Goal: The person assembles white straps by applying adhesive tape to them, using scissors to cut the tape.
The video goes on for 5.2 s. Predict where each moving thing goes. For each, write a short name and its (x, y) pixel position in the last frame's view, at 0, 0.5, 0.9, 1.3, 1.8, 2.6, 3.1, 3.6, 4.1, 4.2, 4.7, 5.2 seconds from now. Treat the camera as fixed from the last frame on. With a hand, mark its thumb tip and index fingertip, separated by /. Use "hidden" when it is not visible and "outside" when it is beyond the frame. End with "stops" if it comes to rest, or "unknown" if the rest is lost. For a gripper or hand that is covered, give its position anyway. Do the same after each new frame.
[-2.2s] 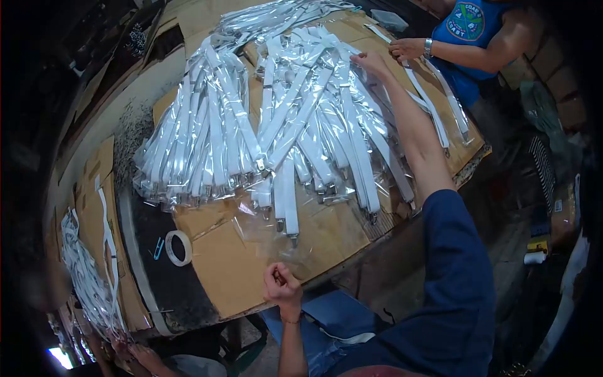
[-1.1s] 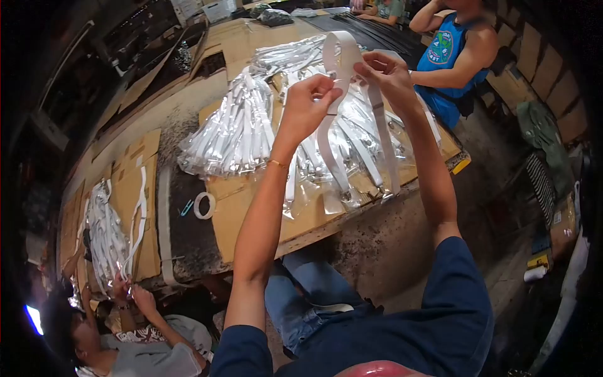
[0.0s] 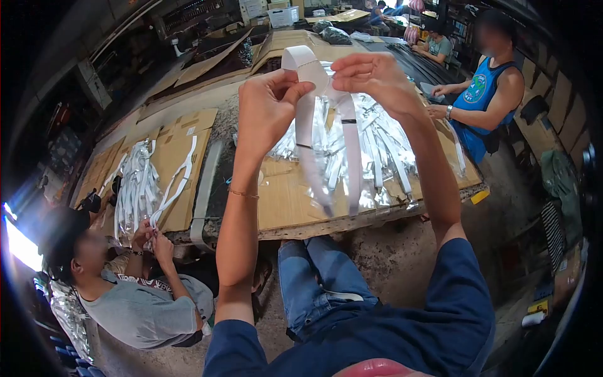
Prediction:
white Y-shaped suspender strap in clear plastic: (320, 104) (304, 113) (299, 120) (295, 126) (297, 133) (290, 133) (299, 116) (310, 194) stops
roll of clear adhesive tape: (253, 177) (253, 177) (253, 177) (253, 177) (253, 177) (253, 177) (253, 177) (251, 176) (241, 183) (237, 194) (275, 282) (288, 281)
left hand: (306, 86)/(302, 83) (295, 93)/(292, 89) (295, 128)/(291, 119) (293, 123)/(287, 115) (291, 130)/(281, 108) (283, 107)/(258, 96) (287, 186)/(283, 180) (259, 180)/(253, 173) (246, 189)/(242, 187) (245, 199)/(241, 197) (284, 290)/(280, 284) (285, 281)/(288, 269)
right hand: (335, 86)/(331, 71) (304, 91)/(303, 76) (300, 98)/(302, 79) (300, 106)/(299, 88) (298, 114)/(296, 97) (291, 116)/(289, 104) (299, 87)/(301, 81) (273, 159)/(271, 154) (253, 186)/(248, 181) (252, 193)/(250, 190) (311, 268)/(312, 268) (315, 268)/(311, 267)

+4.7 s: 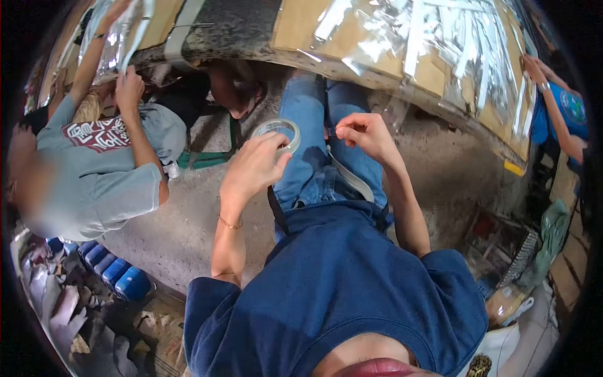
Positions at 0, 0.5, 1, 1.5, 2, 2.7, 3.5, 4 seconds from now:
roll of clear adhesive tape: (277, 138) (302, 147) (305, 137) (304, 137) (305, 143) (316, 89) (281, 80) (306, 7)
left hand: (290, 155)/(284, 143) (294, 142)/(305, 126) (321, 152)/(314, 133) (311, 142)/(298, 143) (305, 147)/(291, 153) (330, 91)/(313, 93) (301, 91)/(282, 97) (311, 21)/(292, 29)
right hand: (338, 131)/(338, 131) (350, 142)/(345, 137) (350, 138)/(344, 137) (346, 141)/(341, 119) (327, 135)/(319, 130) (336, 90)/(335, 95) (341, 120)/(340, 105) (326, 21)/outside

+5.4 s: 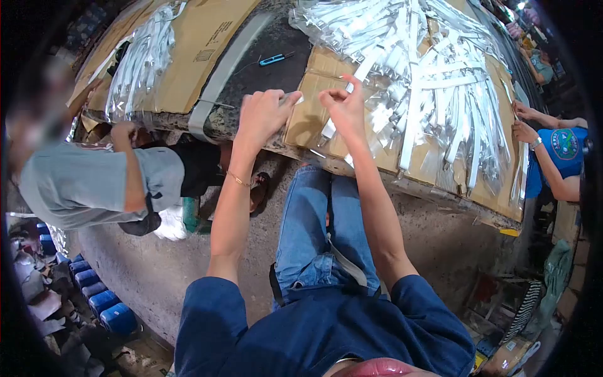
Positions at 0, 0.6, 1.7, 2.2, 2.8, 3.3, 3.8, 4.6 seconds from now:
white Y-shaped suspender strap in clear plastic: (391, 58) (391, 58) (397, 53) (401, 49) (424, 45) (525, 158) (521, 261) (496, 310)
roll of clear adhesive tape: (285, 100) (296, 96) (289, 104) (290, 99) (287, 108) (284, 117) stops
left hand: (297, 96)/(283, 104) (307, 96)/(294, 90) (320, 38)/(315, 40) (302, 98)/(303, 88) (353, 64)/(344, 50) (470, 89)/(454, 89) (460, 166)/(452, 148) (461, 185)/(449, 163)
right hand: (321, 93)/(342, 76) (319, 94)/(341, 69) (399, 33)/(419, 25) (404, 29)/(418, 22) (431, 39)/(449, 12) (474, 110)/(504, 50) (484, 170)/(511, 100) (460, 203)/(513, 117)

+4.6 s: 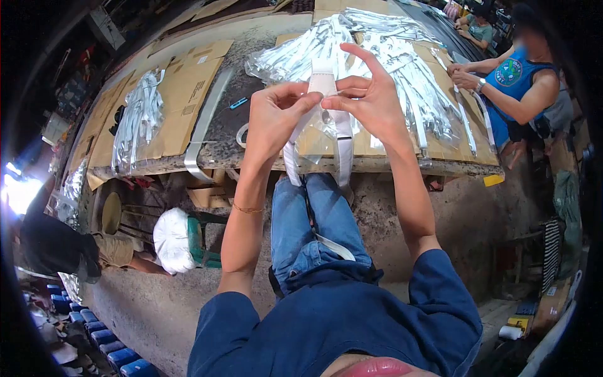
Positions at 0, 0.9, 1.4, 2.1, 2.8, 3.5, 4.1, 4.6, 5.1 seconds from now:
white Y-shaped suspender strap in clear plastic: (322, 106) (336, 101) (338, 95) (334, 102) (330, 97) (326, 99) (325, 103) (327, 107) (324, 108)
left hand: (319, 97)/(315, 95) (315, 99)/(309, 96) (342, 106)/(326, 96) (325, 21)/outside (308, 86)/(292, 54) (304, 92)/(278, 61) (315, 93)/(285, 56) (320, 99)/(294, 65) (317, 100)/(291, 66)
right hand: (323, 105)/(338, 51) (333, 96)/(345, 55) (333, 91)/(347, 42) (332, 101)/(347, 41) (321, 91)/(350, 33) (321, 94)/(335, 50) (321, 102)/(332, 54) (320, 106)/(328, 53) (320, 112)/(321, 54)

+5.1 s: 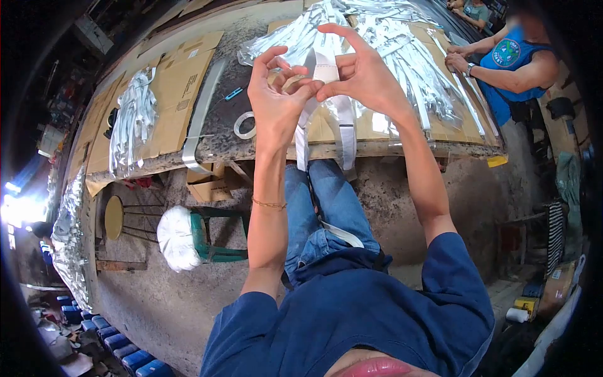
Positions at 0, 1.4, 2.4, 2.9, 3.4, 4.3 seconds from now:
left hand: (319, 84)/(288, 49) (325, 85)/(295, 54) (281, 79)/(260, 57) (325, 95)/(309, 69) (320, 88)/(302, 63) (329, 101)/(315, 95)
right hand: (322, 97)/(319, 35) (327, 83)/(331, 79) (325, 83)/(327, 84) (322, 77)/(325, 80) (320, 81)/(317, 79) (327, 90)/(324, 85)

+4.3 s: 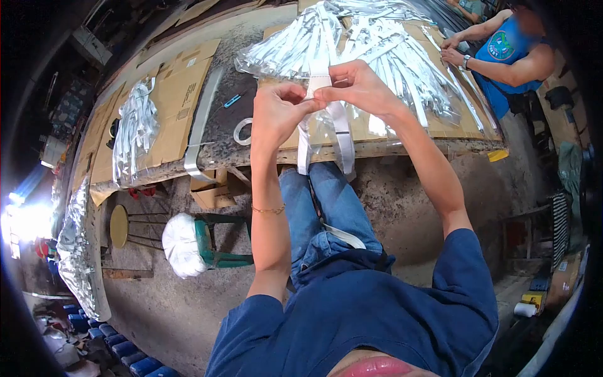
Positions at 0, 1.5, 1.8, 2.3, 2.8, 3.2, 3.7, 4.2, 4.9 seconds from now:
white Y-shaped suspender strap in clear plastic: (322, 102) (319, 92) (315, 92) (316, 68) (296, 68) (306, 78) (301, 85) (298, 89) (311, 96)
left hand: (322, 105)/(307, 100) (319, 83)/(316, 84) (310, 65)/(322, 65) outside (276, 27)/(283, 31) (287, 53)/(290, 57) (255, 109)/(252, 106) (257, 129)/(251, 125) (259, 130)/(254, 127)
right hand: (318, 94)/(316, 89) (321, 87)/(326, 65) (317, 80)/(327, 54) (312, 65)/(311, 31) (337, 104)/(326, 99) (338, 98)/(339, 95) (327, 103)/(329, 95) (268, 112)/(263, 108) (309, 84)/(321, 80)

